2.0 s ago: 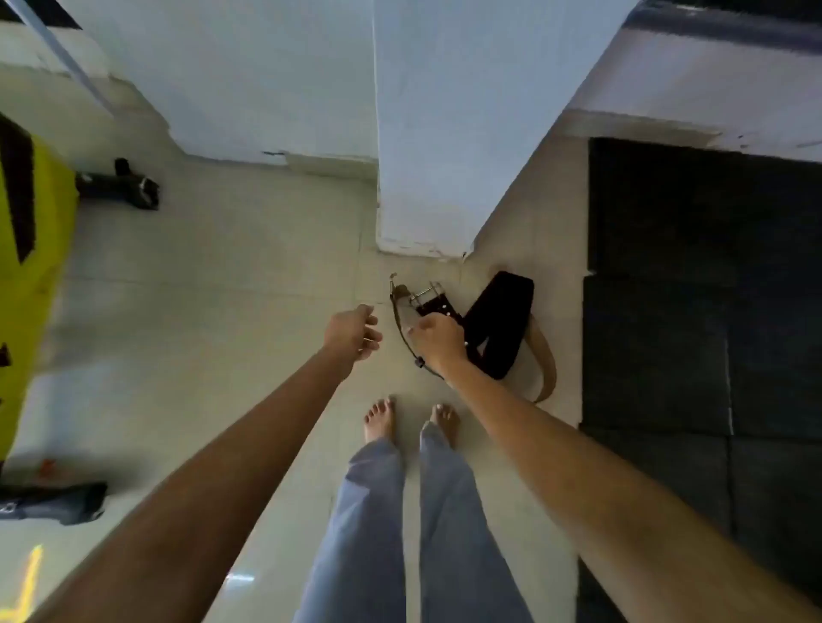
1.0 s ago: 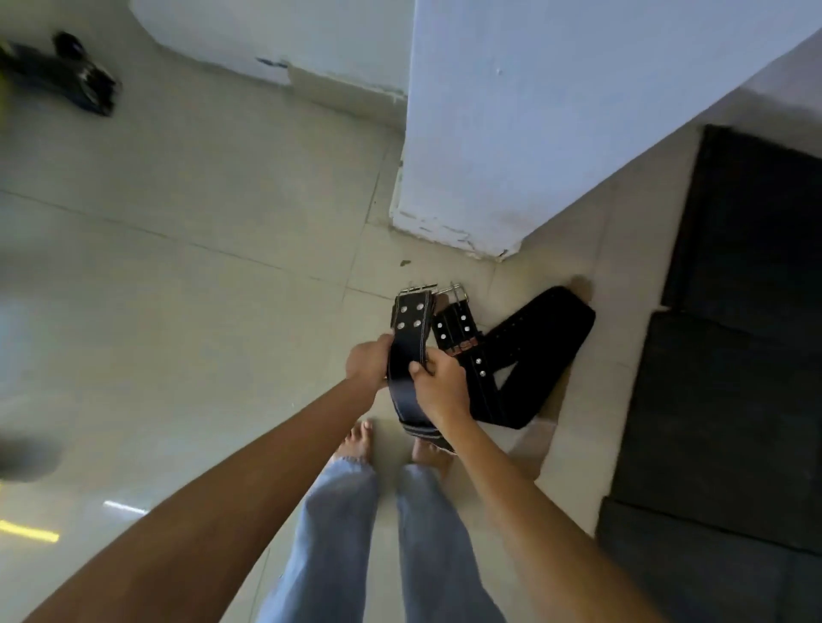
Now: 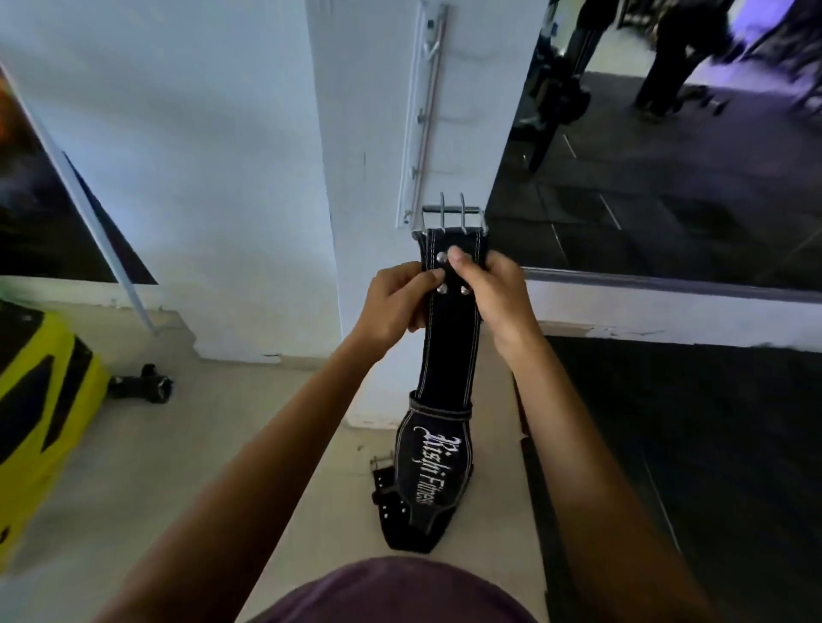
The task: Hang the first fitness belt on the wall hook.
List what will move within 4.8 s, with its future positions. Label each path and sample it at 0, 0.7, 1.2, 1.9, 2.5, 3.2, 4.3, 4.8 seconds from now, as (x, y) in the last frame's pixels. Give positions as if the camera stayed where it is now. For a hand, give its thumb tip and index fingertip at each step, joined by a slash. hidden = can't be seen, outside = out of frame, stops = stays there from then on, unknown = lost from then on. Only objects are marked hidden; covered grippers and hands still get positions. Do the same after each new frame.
black Rishi Fitness leather belt: (434, 452) (388, 421) (369, 406) (388, 424) (396, 430) (435, 402) (416, 7) (440, 41)
left hand: (437, 270)/(434, 295) (412, 235)/(398, 282) (347, 192)/(338, 248) (397, 360)/(394, 343) (413, 360)/(406, 342) (451, 193)/(435, 138) unknown
right hand: (449, 247)/(444, 258) (411, 281)/(407, 271) (361, 360)/(366, 336) (392, 212)/(400, 219) (436, 237)/(438, 242) (459, 197)/(488, 131) outside outside

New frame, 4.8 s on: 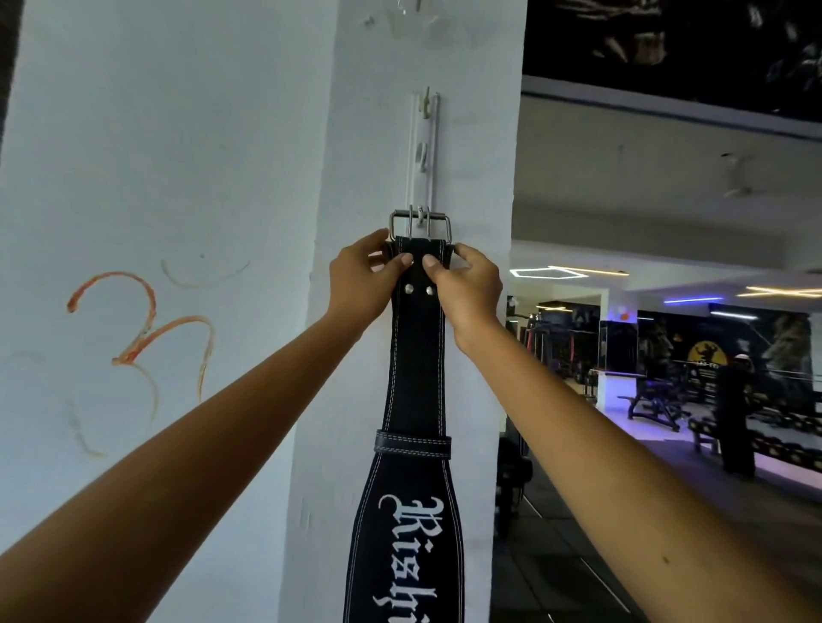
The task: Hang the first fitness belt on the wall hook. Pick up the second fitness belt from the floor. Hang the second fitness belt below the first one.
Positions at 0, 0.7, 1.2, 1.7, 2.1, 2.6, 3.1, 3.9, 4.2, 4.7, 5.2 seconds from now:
black Rishi Fitness leather belt: (408, 533) outside stops
left hand: (408, 258)/(405, 239) (393, 600)/(384, 547) outside outside outside outside outside outside outside outside outside
right hand: (432, 258)/(443, 253) (418, 582)/(421, 540) outside outside outside outside outside outside outside outside outside

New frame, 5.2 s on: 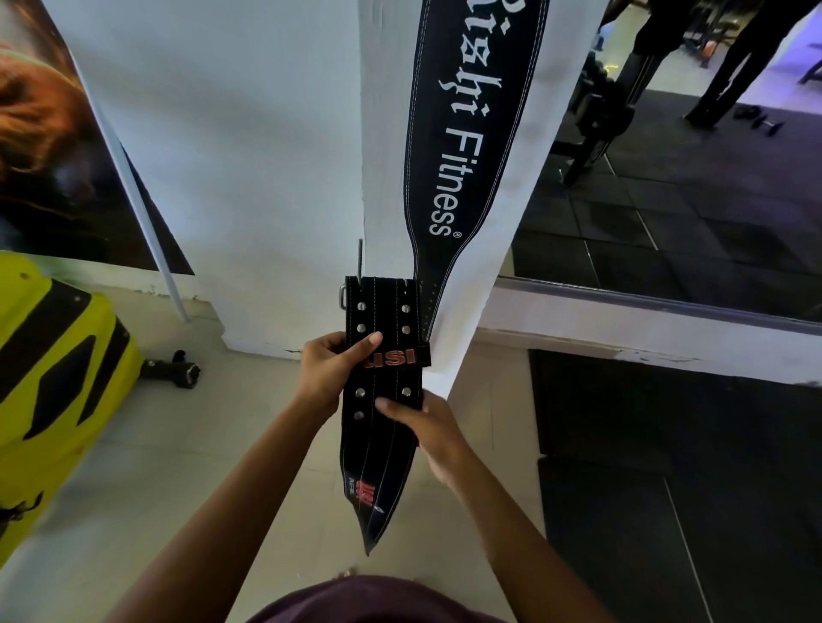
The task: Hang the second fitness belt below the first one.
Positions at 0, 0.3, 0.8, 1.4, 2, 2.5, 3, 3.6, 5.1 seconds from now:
black USI belt with red logo: (379, 443) (390, 453) (387, 452) (419, 433) (419, 451) (420, 447) (411, 463) (411, 462) (475, 163)
left hand: (379, 336)/(376, 341) (389, 352)/(387, 354) (391, 353)/(385, 366) (408, 452)/(409, 431) (419, 339)/(417, 324) (411, 438)/(412, 421) (385, 314)/(402, 326) (413, 340)/(409, 347) outside
right hand: (377, 403)/(378, 386) (404, 347)/(402, 347) (396, 386)/(399, 356) (425, 358)/(435, 336) (422, 370)/(428, 341) (426, 372)/(434, 348) (406, 390)/(414, 356) (429, 358)/(421, 350) outside

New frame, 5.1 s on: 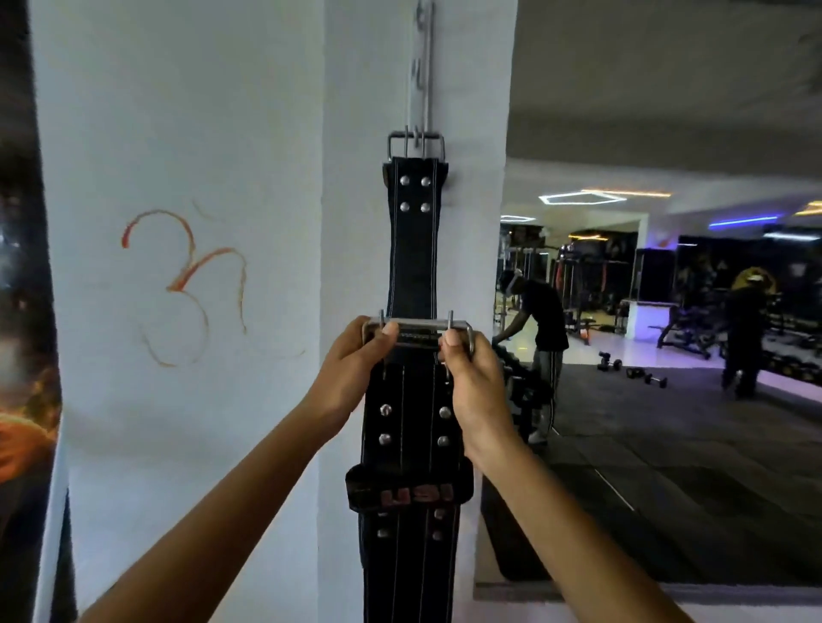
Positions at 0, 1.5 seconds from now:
black USI belt with red logo: (408, 565) (409, 318)
left hand: (395, 320)/(400, 339) (395, 103)/(372, 74)
right hand: (446, 331)/(436, 341) (435, 89)/(447, 68)

